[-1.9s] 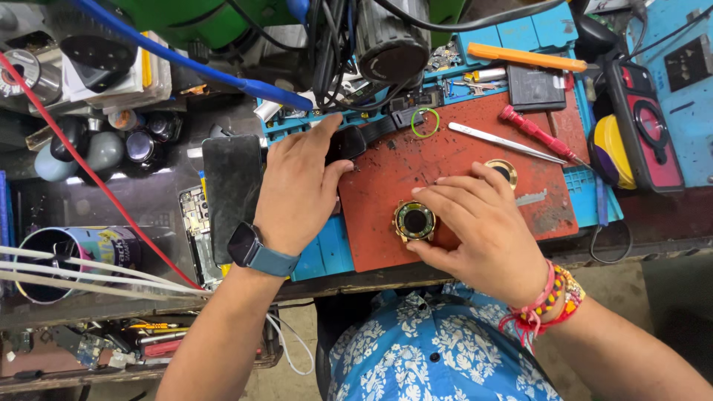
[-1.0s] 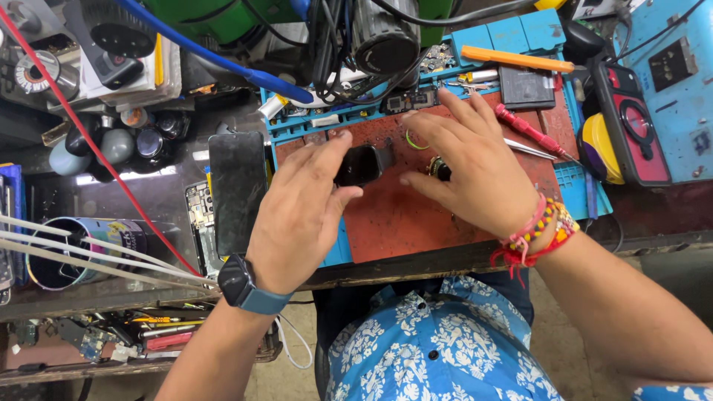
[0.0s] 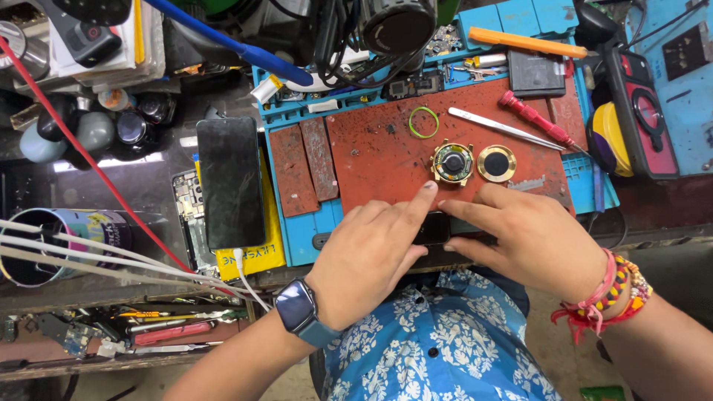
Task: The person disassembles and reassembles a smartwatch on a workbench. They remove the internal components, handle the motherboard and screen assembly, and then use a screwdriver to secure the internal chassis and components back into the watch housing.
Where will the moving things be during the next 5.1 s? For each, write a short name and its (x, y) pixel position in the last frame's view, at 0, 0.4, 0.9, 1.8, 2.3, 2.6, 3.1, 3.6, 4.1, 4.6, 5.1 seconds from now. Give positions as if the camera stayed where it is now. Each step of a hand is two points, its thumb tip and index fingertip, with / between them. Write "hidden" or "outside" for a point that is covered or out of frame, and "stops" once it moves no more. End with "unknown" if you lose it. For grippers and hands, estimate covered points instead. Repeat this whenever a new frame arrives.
left hand: (423, 257)/(430, 183) (423, 250)/(426, 181) (421, 244)/(429, 206) (422, 244)/(419, 221) (423, 243)/(418, 220) (422, 241)/(418, 218) (422, 242)/(417, 222) (424, 243)/(416, 220) (420, 244)/(415, 220) (419, 246)/(411, 219) (419, 243)/(410, 213)
right hand: (454, 251)/(439, 201) (446, 249)/(435, 198) (442, 248)/(440, 200) (445, 244)/(444, 203) (444, 240)/(443, 201) (442, 240)/(443, 201) (443, 240)/(444, 201) (442, 240)/(444, 200) (443, 240)/(447, 200) (445, 232)/(451, 196) (455, 219)/(452, 200)

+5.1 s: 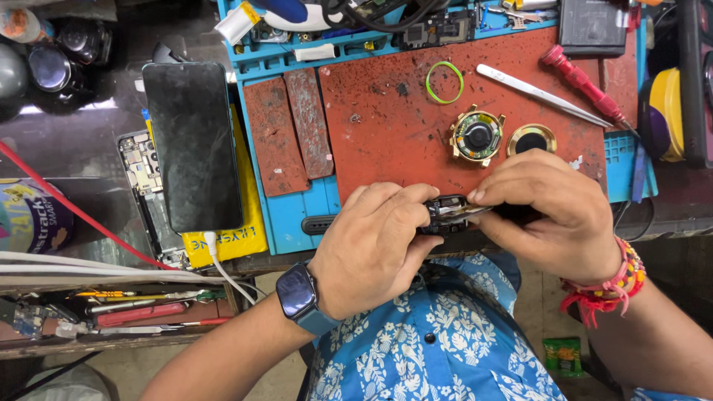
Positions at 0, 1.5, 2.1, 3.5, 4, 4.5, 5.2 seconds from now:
left hand: (433, 245)/(429, 214) (417, 250)/(428, 212) (418, 250)/(428, 213) (418, 256)/(423, 222) stops
right hand: (478, 215)/(481, 196) (478, 201)/(489, 174) (473, 204)/(480, 168) (450, 250)/(438, 199) (449, 248)/(443, 195) (458, 237)/(455, 181) (453, 239)/(473, 194)

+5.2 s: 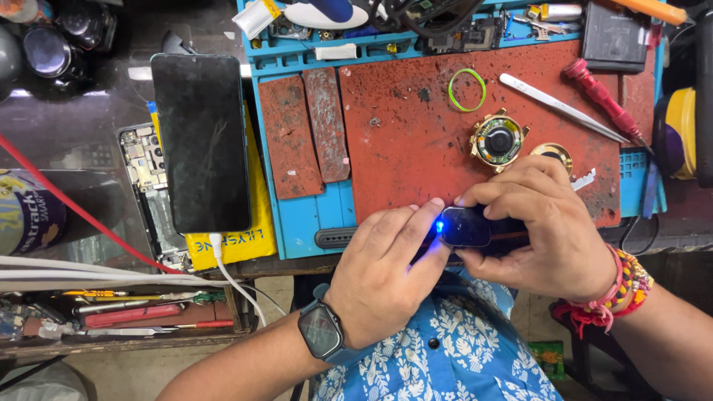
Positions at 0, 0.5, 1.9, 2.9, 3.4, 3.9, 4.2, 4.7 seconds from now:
left hand: (434, 267)/(443, 238) (434, 269)/(440, 241) (431, 268)/(441, 242) (428, 262)/(438, 235) (427, 261)/(435, 235) (425, 261)/(426, 249) (421, 261)/(432, 235) (424, 261)/(432, 233)
right hand: (464, 248)/(492, 206) (463, 249)/(491, 208) (464, 264)/(473, 182) (485, 265)/(503, 244) (489, 289)/(489, 274) (498, 295)/(487, 289) (486, 292)/(474, 288) (482, 290)/(468, 285)

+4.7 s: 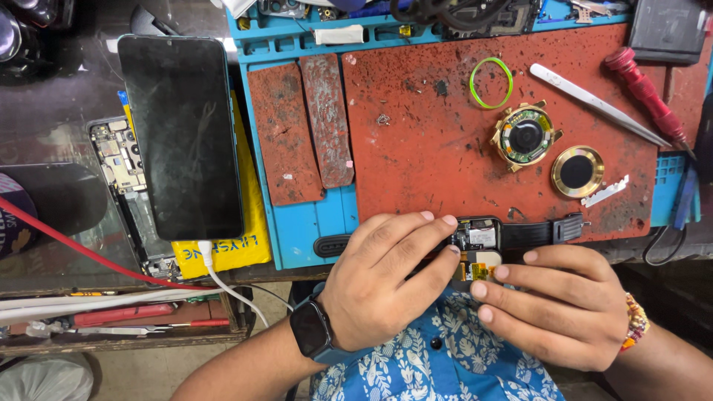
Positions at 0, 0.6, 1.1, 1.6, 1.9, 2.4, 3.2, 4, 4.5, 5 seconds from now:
black rectangular smartwatch with strap: (476, 237) (476, 238) (478, 239) (477, 240) (480, 242) (479, 245) (479, 246) (482, 249) stops
left hand: (438, 277)/(450, 249) (438, 273)/(458, 232) (438, 271)/(458, 231) (437, 277)/(456, 234) (441, 277)/(459, 234) (442, 274)/(458, 232) (454, 278)/(460, 235) (456, 277)/(466, 234) (453, 274)/(462, 235) (450, 273)/(461, 236)
right hand: (500, 310)/(486, 305) (498, 312)/(486, 307) (498, 312)/(486, 304) (496, 305)/(492, 302) (474, 273)/(511, 259) (469, 279)/(514, 204) (480, 276)/(502, 200) (476, 272)/(504, 204) (478, 275)/(488, 209) (472, 282)/(534, 208)

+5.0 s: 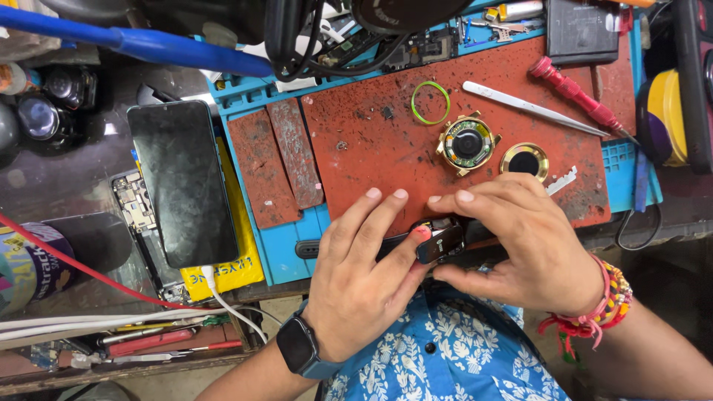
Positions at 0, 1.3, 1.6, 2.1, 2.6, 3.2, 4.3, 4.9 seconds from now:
right hand: (441, 274)/(459, 194) (436, 269)/(450, 185) (437, 258)/(447, 179) (438, 262)/(442, 190) (443, 256)/(441, 185) (462, 255)/(449, 195) (447, 265)/(440, 203) (442, 266)/(441, 187)

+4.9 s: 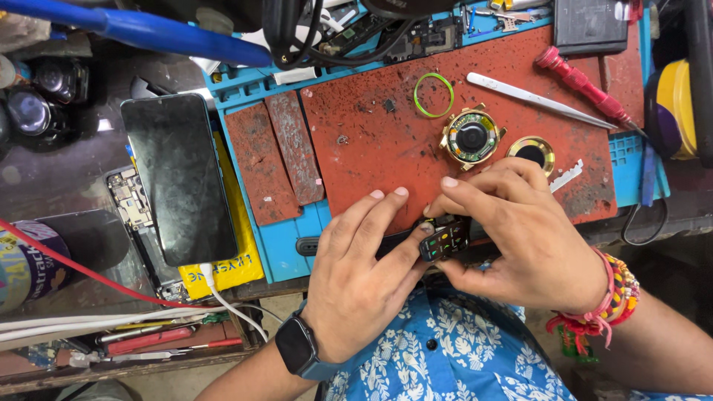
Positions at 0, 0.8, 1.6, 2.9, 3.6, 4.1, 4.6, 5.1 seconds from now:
right hand: (446, 263)/(445, 183) (444, 272)/(450, 172) (445, 268)/(447, 174) (446, 264)/(445, 183) (450, 263)/(445, 185) (442, 270)/(444, 190) (441, 272)/(445, 192) (452, 265)/(460, 194)

